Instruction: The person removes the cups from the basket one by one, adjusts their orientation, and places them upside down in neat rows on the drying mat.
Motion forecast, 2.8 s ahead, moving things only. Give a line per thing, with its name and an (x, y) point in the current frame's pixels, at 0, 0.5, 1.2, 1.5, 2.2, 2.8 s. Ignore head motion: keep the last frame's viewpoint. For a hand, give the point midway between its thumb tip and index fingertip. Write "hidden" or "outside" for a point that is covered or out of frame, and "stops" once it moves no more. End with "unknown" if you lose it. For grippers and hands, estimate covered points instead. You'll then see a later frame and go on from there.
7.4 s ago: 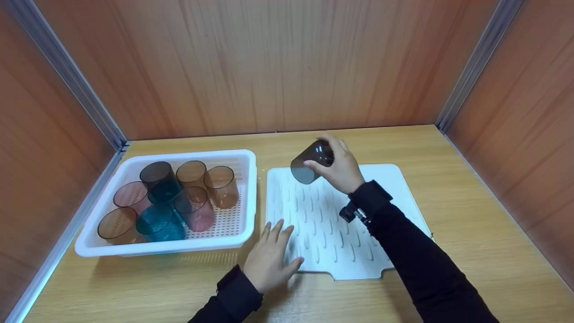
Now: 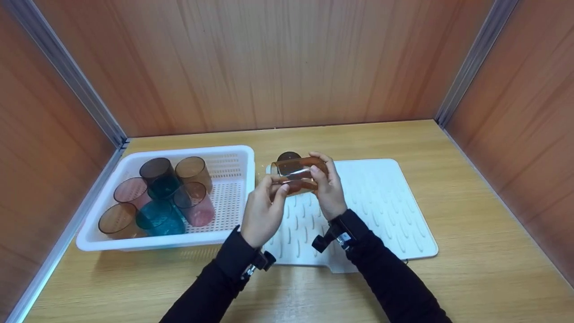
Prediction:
amber plastic cup: (299, 176) (332, 164) (347, 158) (344, 162) (335, 170) (332, 171)
left hand: (284, 183) (291, 198) (292, 248) (295, 259) unknown
right hand: (307, 161) (335, 149) (343, 144) (333, 150) (322, 160) (319, 160)

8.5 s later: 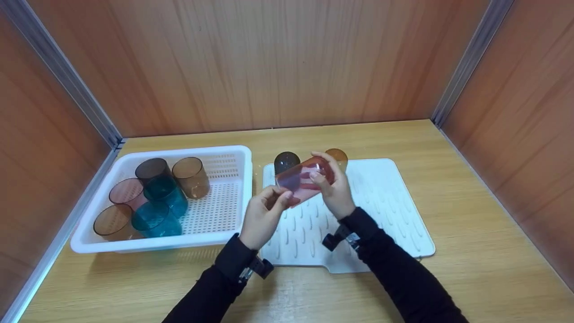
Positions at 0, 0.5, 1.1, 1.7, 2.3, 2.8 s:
pink plastic cup: (304, 180) (355, 166) (384, 151) (377, 167) stops
left hand: (288, 194) (300, 225) (293, 261) unknown
right hand: (307, 164) (353, 151) (382, 136) (369, 155) (365, 157) (366, 150)

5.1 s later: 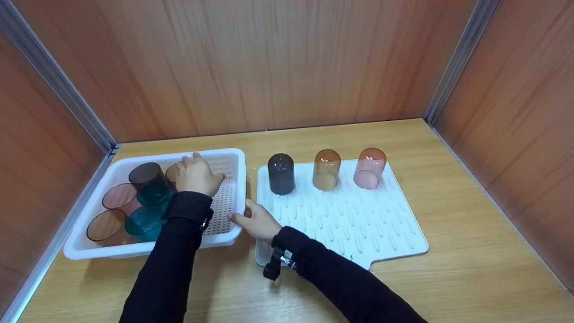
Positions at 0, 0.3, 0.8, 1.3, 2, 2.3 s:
amber plastic cup: (174, 176) (180, 173) (182, 171) (187, 171) (205, 165) (219, 155)
left hand: (204, 164) (203, 181) (197, 182) (196, 179) (201, 162) (216, 157)
right hand: (225, 210) (225, 209) (225, 211) (225, 209) (233, 199) (253, 174)

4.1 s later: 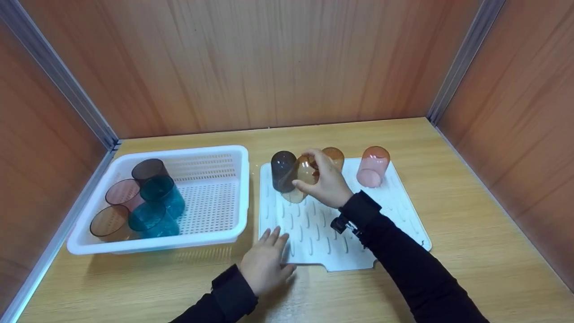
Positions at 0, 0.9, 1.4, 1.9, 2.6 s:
amber plastic cup: (301, 178) (284, 200) stops
left hand: (287, 250) (286, 263) unknown
right hand: (293, 167) (271, 194) (269, 196) (269, 192) (254, 185)

